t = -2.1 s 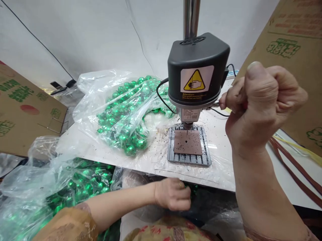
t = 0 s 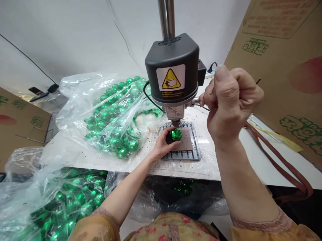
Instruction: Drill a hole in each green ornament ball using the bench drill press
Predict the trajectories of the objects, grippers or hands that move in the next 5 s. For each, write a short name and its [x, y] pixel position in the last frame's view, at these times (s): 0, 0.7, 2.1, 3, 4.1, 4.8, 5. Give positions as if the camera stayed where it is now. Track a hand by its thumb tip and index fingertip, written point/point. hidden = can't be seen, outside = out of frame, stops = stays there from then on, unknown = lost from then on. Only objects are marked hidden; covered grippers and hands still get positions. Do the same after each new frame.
shiny green ornament ball: [176, 135] [178, 136] [178, 136] [180, 187] hidden hidden hidden
shiny green ornament ball: hidden hidden hidden hidden [159, 113] [163, 135] [164, 133]
left hand: [179, 140]/[176, 128] [182, 141]/[176, 130] [182, 141]/[176, 130] [178, 197]/[185, 193] [161, 114]/[161, 110] [160, 129]/[161, 127] [161, 127]/[161, 128]
right hand: [221, 69]/[220, 102] [216, 85]/[221, 116] [210, 106]/[216, 130] [221, 72]/[219, 105] [218, 76]/[216, 108] [221, 77]/[215, 110] [219, 79]/[217, 110]

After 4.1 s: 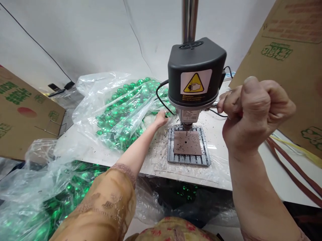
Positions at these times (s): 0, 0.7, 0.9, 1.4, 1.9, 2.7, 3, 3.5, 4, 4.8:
drill press feed lever: [219, 106] [220, 107] [220, 108] [222, 108] [223, 108] [224, 101] [222, 102] [219, 108] [217, 111] [218, 114]
shiny green ornament ball: [168, 114] [172, 137] [173, 135] [174, 135] [179, 134] [185, 138] [186, 139] stops
left hand: [170, 115]/[170, 112] [170, 130]/[170, 129] [171, 129]/[170, 130] [175, 133]/[173, 127] [183, 135]/[179, 127] [189, 142]/[185, 131] [191, 144]/[186, 132] stops
right hand: [247, 81]/[238, 113] [251, 82]/[237, 116] [249, 84]/[239, 116] [249, 84]/[241, 116] [247, 82]/[242, 116] [257, 30]/[237, 81] [248, 36]/[242, 85] [241, 95]/[242, 125] [232, 110]/[243, 134] [225, 126]/[234, 143]

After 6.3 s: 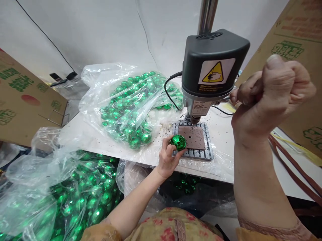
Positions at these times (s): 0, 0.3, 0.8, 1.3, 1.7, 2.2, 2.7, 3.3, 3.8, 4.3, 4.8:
drill press feed lever: [231, 99] [230, 100] [231, 99] [230, 103] [229, 99] [224, 100] [227, 98] [226, 97] [231, 98] [232, 98] [235, 99]
shiny green ornament ball: [178, 143] [179, 145] [193, 187] hidden hidden hidden hidden hidden hidden hidden hidden
shiny green ornament ball: hidden hidden hidden hidden hidden hidden hidden [167, 127] [162, 128] [175, 130] [185, 130]
left hand: [184, 148]/[176, 150] [184, 150]/[178, 152] [193, 197]/[200, 198] [175, 171]/[177, 165] [171, 181]/[183, 185] [168, 105]/[167, 105] unknown
right hand: [273, 58]/[266, 94] [275, 58]/[268, 94] [273, 61]/[265, 95] [279, 60]/[270, 92] [272, 63]/[262, 100] [255, 69]/[256, 102] [254, 73]/[259, 103] [264, 68]/[260, 102] [265, 69]/[259, 102] [270, 67]/[261, 102] [275, 67]/[259, 102]

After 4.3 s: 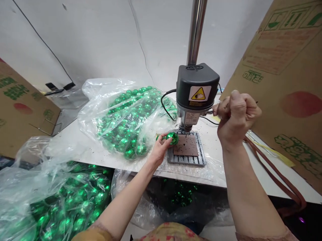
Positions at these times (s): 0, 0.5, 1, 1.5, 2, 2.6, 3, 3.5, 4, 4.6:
shiny green ornament ball: [172, 139] [180, 139] [185, 140] [185, 141] [186, 141] [186, 141] [186, 141] [191, 190] hidden hidden
shiny green ornament ball: [158, 139] [158, 139] [158, 139] [158, 139] [158, 139] [158, 139] [158, 139] [158, 139] [161, 140] [175, 138]
left hand: [172, 137]/[169, 135] [182, 139]/[177, 134] [189, 145]/[184, 136] [189, 145]/[185, 136] [190, 145]/[185, 136] [189, 145]/[185, 136] [189, 145]/[185, 136] [193, 195]/[194, 187] [165, 147]/[166, 141] [180, 139]/[176, 131]
right hand: [233, 92]/[233, 114] [235, 92]/[231, 114] [234, 93]/[231, 114] [231, 104]/[232, 125] [225, 111]/[231, 130] [224, 119]/[230, 135] [226, 114]/[229, 133] [233, 91]/[231, 111] [234, 91]/[229, 111] [234, 91]/[231, 113]

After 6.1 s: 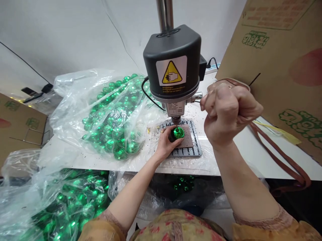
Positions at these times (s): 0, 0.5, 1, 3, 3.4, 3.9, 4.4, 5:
shiny green ornament ball: hidden hidden hidden hidden [145, 123] [168, 130] [175, 131] [178, 133]
left hand: [182, 138]/[177, 126] [182, 138]/[177, 126] [182, 138]/[177, 127] [144, 132]/[142, 129] [148, 128]/[148, 120] [166, 127]/[166, 123] [176, 130]/[172, 125] [181, 138]/[176, 127]
right hand: [220, 89]/[224, 117] [215, 99]/[222, 122] [210, 109]/[220, 128] [221, 61]/[222, 97] [222, 65]/[223, 103] [222, 63]/[223, 102] [220, 63]/[222, 102] [223, 61]/[223, 101]

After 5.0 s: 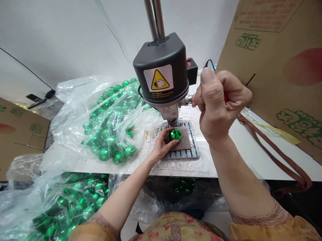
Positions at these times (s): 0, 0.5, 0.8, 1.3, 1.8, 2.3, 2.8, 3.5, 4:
shiny green ornament ball: [176, 135] [176, 135] [176, 136] [176, 135] [176, 134] [177, 162] hidden hidden hidden
shiny green ornament ball: hidden hidden hidden hidden hidden hidden hidden [151, 126] [165, 130]
left hand: [179, 140]/[174, 129] [179, 140]/[174, 130] [179, 140]/[175, 130] [179, 141]/[174, 129] [179, 140]/[175, 129] [184, 172]/[181, 159] [163, 161]/[167, 155] [152, 125]/[151, 120] [162, 128]/[161, 124]
right hand: [205, 68]/[211, 105] [205, 91]/[211, 120] [204, 97]/[213, 123] [200, 110]/[213, 129] [201, 105]/[211, 128] [201, 58]/[211, 90] [204, 60]/[210, 95] stops

